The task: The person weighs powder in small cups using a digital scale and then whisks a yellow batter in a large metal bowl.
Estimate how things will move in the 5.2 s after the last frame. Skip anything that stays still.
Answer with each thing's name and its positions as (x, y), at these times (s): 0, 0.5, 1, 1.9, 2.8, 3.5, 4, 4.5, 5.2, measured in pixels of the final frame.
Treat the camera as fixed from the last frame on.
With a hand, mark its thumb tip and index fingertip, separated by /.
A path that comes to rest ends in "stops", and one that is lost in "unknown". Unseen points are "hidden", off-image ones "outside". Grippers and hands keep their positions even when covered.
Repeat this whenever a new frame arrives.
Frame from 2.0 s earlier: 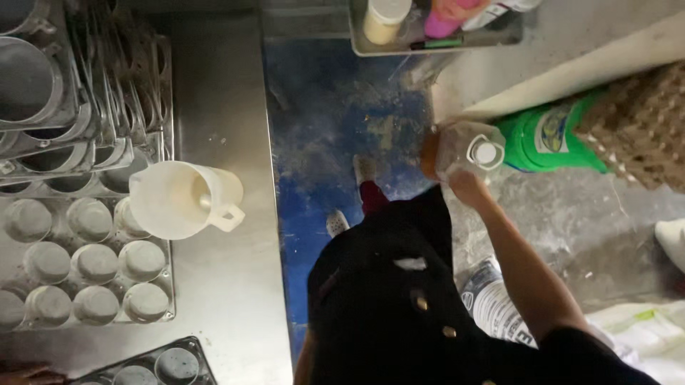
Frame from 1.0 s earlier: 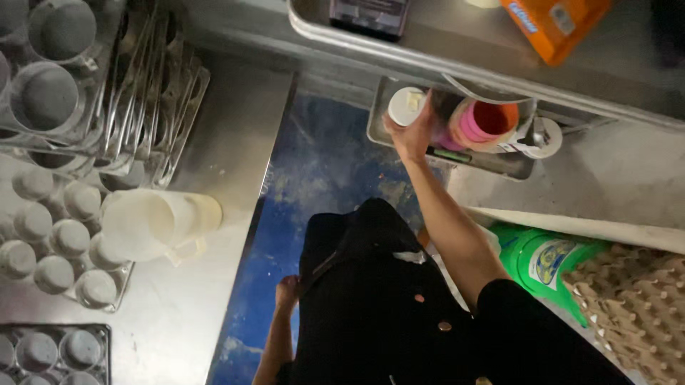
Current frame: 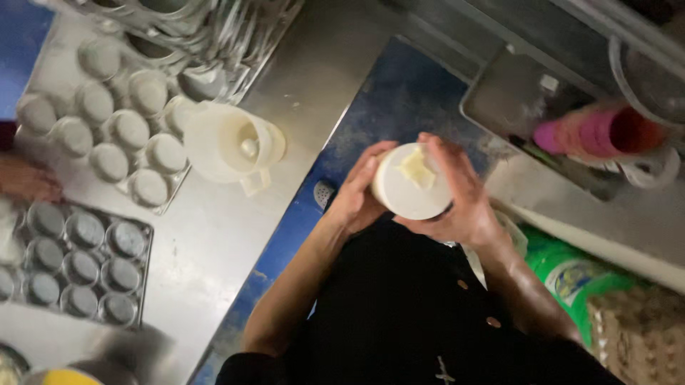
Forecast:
clear plastic jar of beige powder: (390, 182) (374, 175) (390, 190) (388, 204) (397, 206) (414, 211) (408, 222) (312, 319) outside
white round jar lid: (415, 182) (406, 182) (399, 189) (397, 206) (408, 208) (424, 220) (416, 253) (313, 327) outside
small pale yellow piece of butter: (416, 168) (404, 169) (439, 192) (653, 108) (655, 117) hidden hidden hidden hidden
left hand: (371, 155)/(396, 144) (365, 167)/(373, 146) (360, 160)/(385, 149) (364, 178)/(390, 168) (376, 181)/(401, 169) (390, 187)/(414, 177) (367, 220)/(403, 202) (258, 326)/(286, 292) outside
right hand: (400, 215)/(440, 136) (385, 220)/(412, 152) (438, 262)/(442, 203) (603, 130)/(674, 102) (622, 162)/(665, 128) (586, 142)/(662, 117) (648, 146)/(586, 90) (633, 127)/(637, 126) outside

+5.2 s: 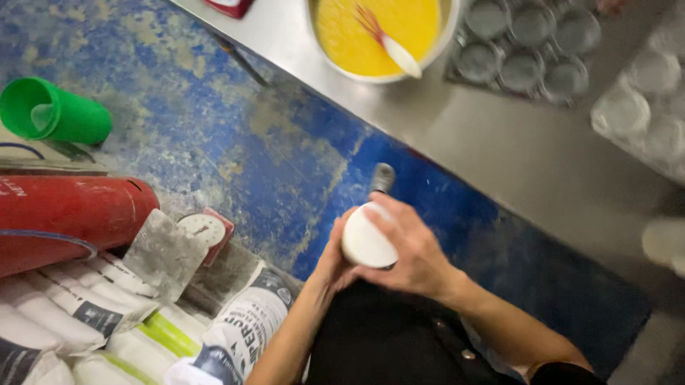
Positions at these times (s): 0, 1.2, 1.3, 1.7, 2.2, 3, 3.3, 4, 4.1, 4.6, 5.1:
clear plastic jar of beige powder: (356, 237) (110, 41) (109, 34) (102, 5) outside (139, 1) (146, 15) outside outside (106, 2) (107, 5)
white round jar lid: (371, 235) outside outside outside outside outside outside outside stops
left hand: (337, 218)/(364, 207) (154, 18)/(161, 44) (147, 14)/(148, 40) outside/(120, 18) outside/(141, 7) outside/(180, 12) outside/(175, 15) outside outside outside outside
right hand: (357, 268)/(366, 206) outside outside outside outside outside outside outside (206, 1)/outside (213, 23)/outside (210, 23)/outside

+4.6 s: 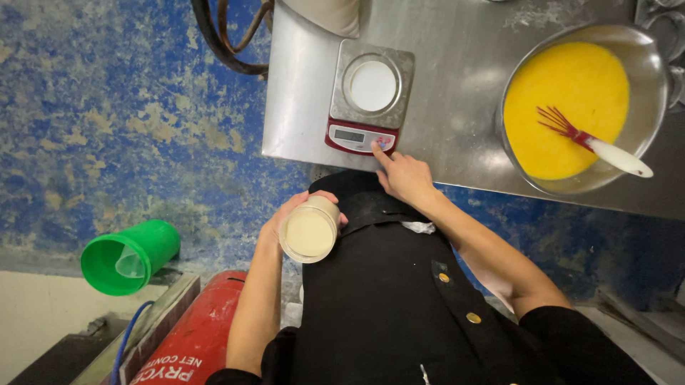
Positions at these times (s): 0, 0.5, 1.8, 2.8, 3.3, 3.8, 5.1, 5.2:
clear plastic jar of beige powder: (311, 229) (312, 230) (429, 142) (420, 88) (409, 88) stops
left hand: (307, 191)/(336, 200) (308, 190)/(337, 201) (363, 122)/(380, 124) (302, 137)/(277, 118) stops
right hand: (379, 174)/(374, 144) (379, 178)/(377, 145) (403, 171)/(446, 116) (405, 116)/(434, 61) (405, 115)/(421, 60) stops

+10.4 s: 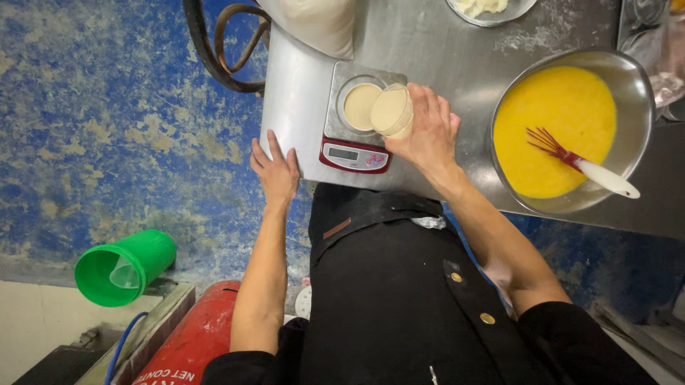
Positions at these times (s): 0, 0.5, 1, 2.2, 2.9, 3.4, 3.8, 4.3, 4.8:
clear plastic jar of beige powder: (395, 111) (393, 116) (398, 113) (431, 140) stops
left hand: (293, 153)/(270, 133) (292, 154)/(269, 134) (293, 153)/(270, 133) (291, 153)/(268, 133) (382, 132)/(351, 90) (383, 130)/(362, 83) (319, 121)/(292, 87) (291, 124)/(274, 94) (286, 125)/(267, 96)
right hand: (388, 135)/(411, 84) (394, 138)/(406, 89) (390, 135)/(414, 86) (411, 161)/(453, 121) (432, 198)/(442, 179) (455, 175)/(462, 148) (415, 164)/(429, 137) (391, 167)/(414, 146) (345, 132)/(388, 90)

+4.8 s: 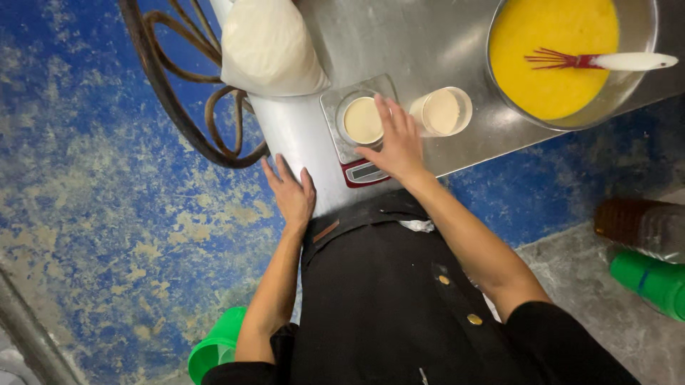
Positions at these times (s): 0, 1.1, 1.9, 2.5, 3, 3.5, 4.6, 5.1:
white round jar lid: (364, 120) (367, 121) (367, 121) (370, 123) (369, 119) (369, 119) (368, 122) (353, 133)
left hand: (305, 171)/(276, 156) (305, 169)/(275, 154) (325, 194)/(294, 178) (348, 206)/(321, 194) (355, 207)/(320, 197) (349, 205)/(317, 195) (356, 206)/(318, 196) (334, 209)/(318, 196)
right hand: (360, 151)/(380, 96) (385, 174)/(392, 138) (403, 204)/(406, 187) (379, 156)/(392, 107) (396, 165)/(404, 120) (419, 163)/(415, 147) (366, 148)/(371, 94) (353, 156)/(354, 102)

